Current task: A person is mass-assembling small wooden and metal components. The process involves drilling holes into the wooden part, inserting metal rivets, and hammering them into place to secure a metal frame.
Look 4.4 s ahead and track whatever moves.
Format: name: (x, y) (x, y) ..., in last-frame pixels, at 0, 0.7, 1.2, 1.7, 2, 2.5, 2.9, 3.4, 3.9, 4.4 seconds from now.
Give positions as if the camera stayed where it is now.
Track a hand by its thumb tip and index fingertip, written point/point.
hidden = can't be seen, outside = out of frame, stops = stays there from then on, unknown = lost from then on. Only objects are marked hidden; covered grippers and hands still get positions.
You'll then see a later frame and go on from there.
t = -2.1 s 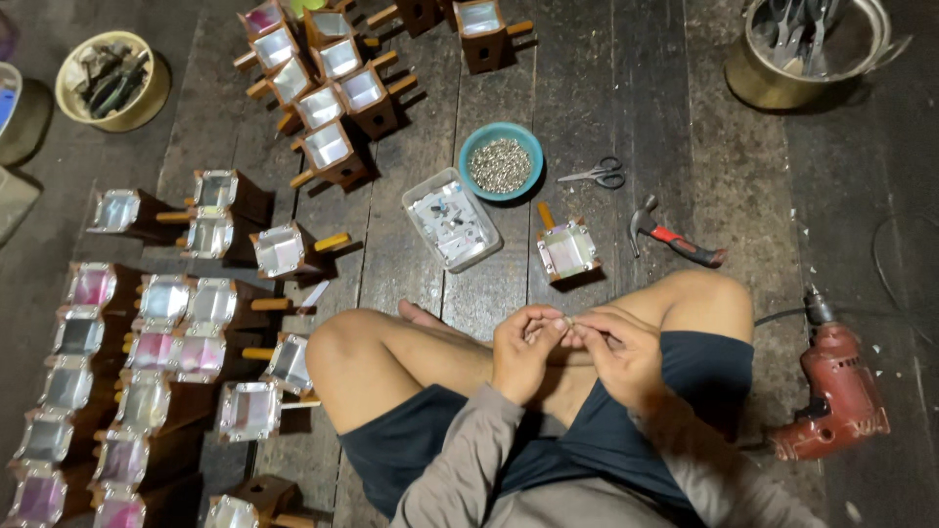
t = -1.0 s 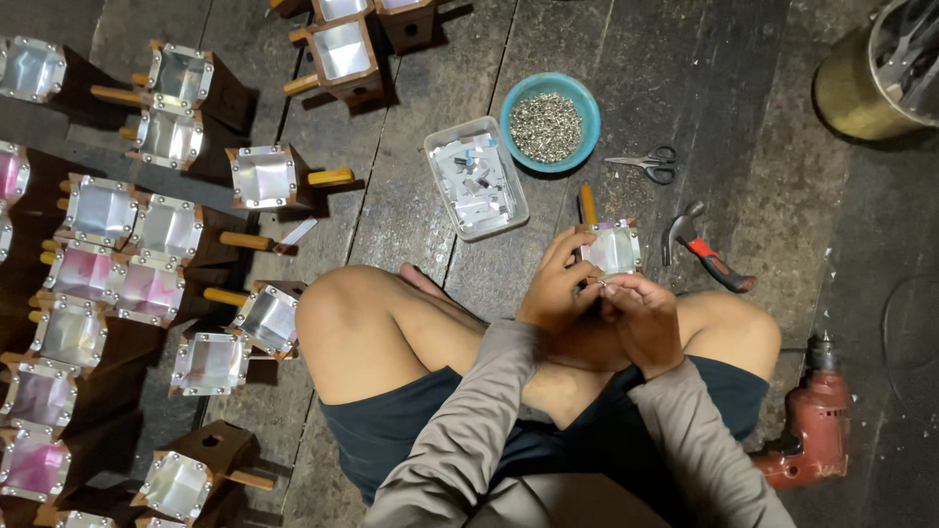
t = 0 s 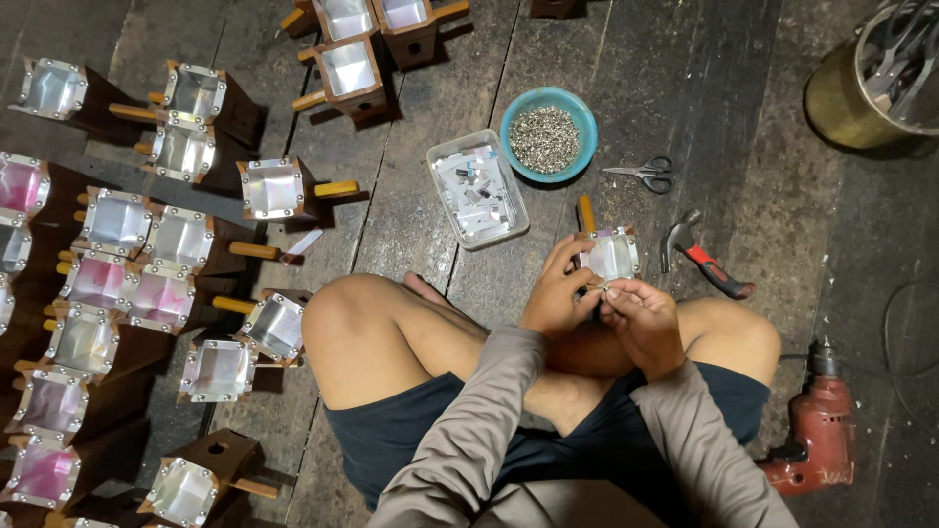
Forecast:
wooden box with riveted metal frame and pale window: (609, 255) (608, 259) (612, 264) (611, 264) (613, 265) (612, 261) (612, 262) (614, 259) (607, 268) (505, 302)
claw hammer with red and black handle: (700, 257) (700, 257) (688, 250) (771, 273) (645, 336) (649, 334) (643, 335) (638, 328) (694, 310) (680, 260)
left hand: (601, 290)/(597, 280) (599, 290)/(593, 282) (600, 295)/(591, 287) (602, 295)/(590, 286) (601, 296)/(590, 286) (596, 294)/(588, 286) (598, 295)/(594, 283) (595, 295)/(596, 273) (601, 297)/(588, 240) (524, 316)/(481, 279)
right hand: (609, 290)/(608, 285) (605, 284)/(618, 288) (713, 286)/(717, 268) (758, 287)/(738, 283) (643, 356)/(651, 337) (642, 355)/(650, 340) (636, 354)/(640, 344) (640, 350)/(639, 343) (693, 327)/(702, 306) (680, 280)/(693, 252)

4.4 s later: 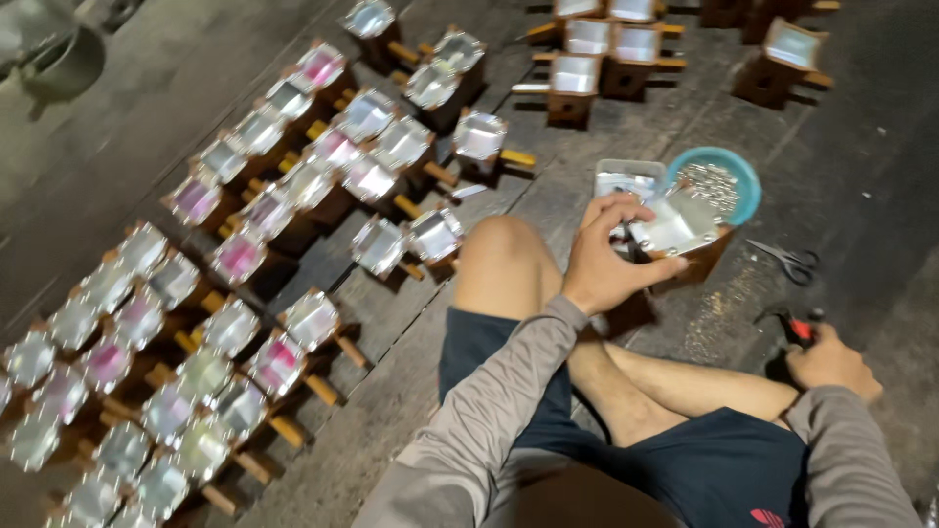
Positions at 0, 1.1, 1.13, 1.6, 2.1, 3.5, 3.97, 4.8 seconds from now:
wooden box with riveted metal frame and pale window: (679, 232) hidden hidden hidden hidden (324, 310) (294, 252) (290, 261)
claw hammer with red and black handle: (797, 327) (760, 345) (760, 345) (760, 345) (760, 345) (760, 345) (760, 345) hidden
wooden box with riveted metal frame and lilac-grey window: (379, 246) (380, 245) (374, 249) (345, 214) (336, 213) (328, 220) stops
left hand: (677, 262)/(653, 223) (361, 246)/(357, 232) (354, 245)/(354, 232) (321, 211)/(288, 212) (317, 207)/(307, 223) (324, 314)/(323, 316) (296, 265)/(281, 269) (334, 346)/(289, 318)

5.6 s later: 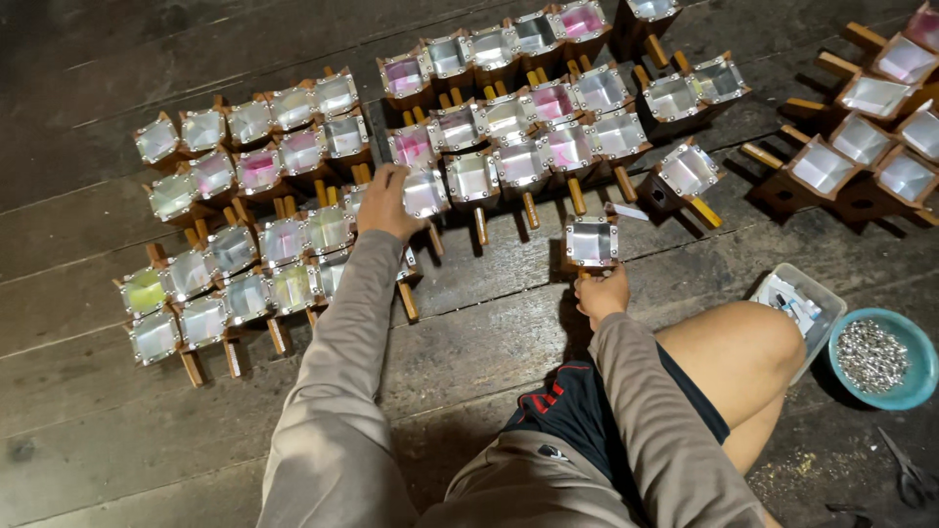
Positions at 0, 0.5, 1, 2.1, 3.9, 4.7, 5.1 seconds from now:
wooden box with riveted metal frame and dark grey window: (591, 242) (578, 252) (547, 269) (462, 295) (445, 272) stops
wooden box with white window and no frame: (820, 169) (820, 169) (820, 169) (820, 169) (820, 169) (827, 173) (875, 254)
left hand: (428, 224)/(409, 173) (428, 217)/(399, 182) (436, 305)/(410, 295) (481, 300)/(453, 300) (892, 70)/(889, 48) (854, 209)/(809, 180) (876, 297)/(860, 266)
right hand: (580, 286)/(596, 266) (567, 295)/(586, 274) (548, 310)/(564, 286) (526, 274)/(518, 244) unknown

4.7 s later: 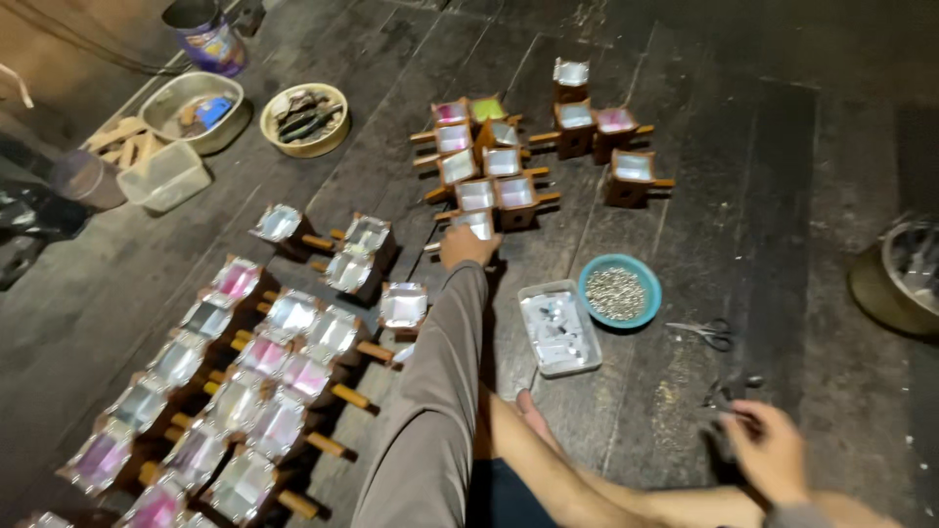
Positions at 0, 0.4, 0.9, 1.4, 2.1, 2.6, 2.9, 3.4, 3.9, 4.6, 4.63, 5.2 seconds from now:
wooden box with white window and no frame: (472, 229) (525, 272) (651, 464) (635, 428) (675, 412) (676, 411) (677, 409) (673, 397) stops
small yellow-green strip: hidden hidden hidden hidden (684, 389) (676, 442) (682, 433) (676, 423) stops
left hand: (503, 238)/(468, 241) (548, 297)/(522, 288) (661, 511)/(640, 473) (655, 456)/(637, 420) (662, 449)/(658, 415) (665, 452)/(670, 416) (675, 444)/(673, 424) (668, 426)/(665, 417) (665, 429)/(663, 417) (670, 432)/(669, 418) stops
right hand: (727, 418)/(734, 408) (684, 399)/(685, 387) (560, 342)/(555, 322) (552, 319)/(552, 324) (705, 389)/(708, 383) (695, 447)/(690, 447) (707, 437)/(704, 434) (686, 431)/(684, 426) (676, 429)/(678, 420) (676, 432)/(675, 424) (677, 432)/(676, 425) (683, 432)/(684, 422)

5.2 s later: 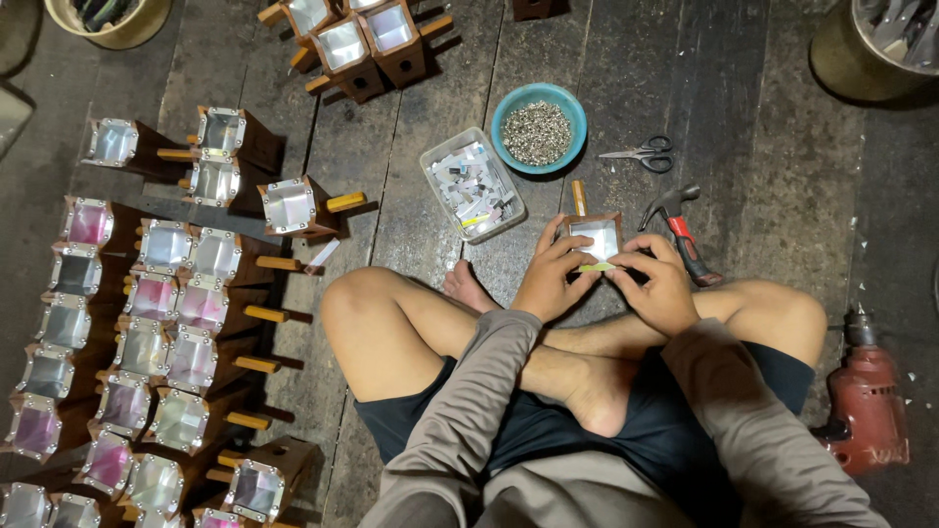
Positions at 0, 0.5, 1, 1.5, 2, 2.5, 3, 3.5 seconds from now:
red electric drill: (867, 405) (867, 405) (867, 405) (859, 411) (917, 410) (852, 341) (747, 315) (741, 314)
right hand: (609, 272)/(609, 262) (608, 272)/(609, 262) (735, 294)/(743, 276) (883, 447)/(859, 434) (920, 429)/(909, 417) (871, 412)/(802, 339) (770, 374)/(828, 305) (764, 375)/(817, 304)

